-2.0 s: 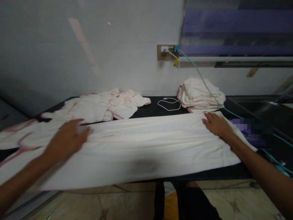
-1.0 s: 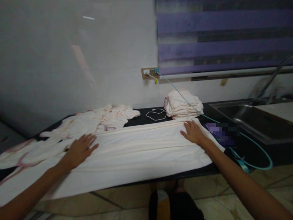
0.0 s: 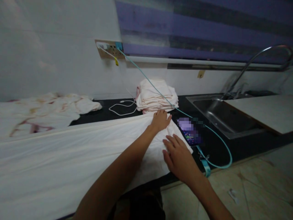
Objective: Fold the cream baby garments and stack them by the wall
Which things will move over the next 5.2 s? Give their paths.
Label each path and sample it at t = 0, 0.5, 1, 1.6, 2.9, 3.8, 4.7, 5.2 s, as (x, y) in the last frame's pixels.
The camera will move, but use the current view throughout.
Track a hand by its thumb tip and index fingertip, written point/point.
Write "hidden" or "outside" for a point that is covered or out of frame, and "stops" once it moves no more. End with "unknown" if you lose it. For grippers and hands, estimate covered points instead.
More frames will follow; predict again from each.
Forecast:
long cream baby garment with pink trim: (73, 165) (79, 162) (78, 163) (89, 162) (97, 161) (92, 153) (93, 152) (74, 157)
left hand: (171, 115)/(167, 115) (174, 113)/(168, 109) (174, 113)/(169, 111) (176, 108)/(168, 109) (189, 146)/(183, 139) (187, 148)/(184, 150) (190, 155)/(189, 153) (187, 154)/(186, 151)
right hand: (164, 152)/(161, 142) (163, 147)/(164, 142) (172, 128)/(168, 132) (177, 110)/(176, 114) (176, 109)/(173, 111) (174, 112)/(170, 113) (176, 112)/(172, 113) (176, 112)/(173, 114)

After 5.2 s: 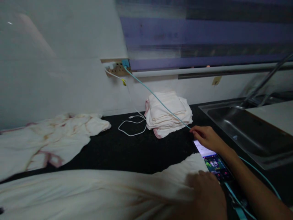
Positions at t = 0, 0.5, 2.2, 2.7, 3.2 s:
long cream baby garment with pink trim: (87, 196) (69, 216) outside outside outside
left hand: (211, 189)/(208, 182) (212, 196)/(208, 186) outside (70, 218)/(62, 202) (68, 195)/(69, 178)
right hand: (194, 134)/(189, 135) (188, 135)/(183, 136) (178, 155)/(172, 155) stops

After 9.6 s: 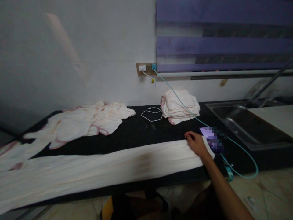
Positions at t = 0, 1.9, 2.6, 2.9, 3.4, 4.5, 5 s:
long cream baby garment with pink trim: (105, 171) (113, 172) (117, 167) (125, 164) (133, 161) stops
right hand: (187, 136)/(184, 136) (186, 137)/(185, 137) (214, 166)/(214, 166) (208, 157)/(209, 159) (204, 157)/(208, 154) (214, 161)/(210, 164) (215, 159)/(213, 159)

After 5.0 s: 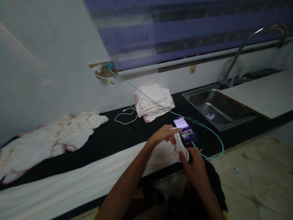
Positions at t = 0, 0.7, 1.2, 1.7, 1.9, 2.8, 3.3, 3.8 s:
long cream baby garment with pink trim: (85, 182) (73, 191) (50, 201) (51, 203) (51, 202) (59, 197) (60, 196) (62, 195)
left hand: (183, 129)/(177, 135) (170, 130)/(171, 127) (145, 143)/(142, 134) (139, 149)/(138, 147) (137, 150)/(137, 148) (147, 150)/(143, 139) (140, 155)/(134, 146) (140, 157)/(134, 148)
right hand: (182, 152)/(182, 151) (175, 156)/(174, 149) (149, 171)/(142, 162) (145, 177)/(140, 166) (144, 179)/(140, 166) (146, 180)/(141, 168) (167, 147)/(171, 142) (158, 146)/(160, 148)

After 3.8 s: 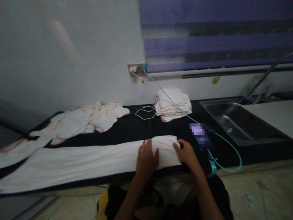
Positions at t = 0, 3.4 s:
long cream baby garment with pink trim: (96, 162) (122, 155)
left hand: (156, 150)/(151, 141) (174, 183)/(177, 192)

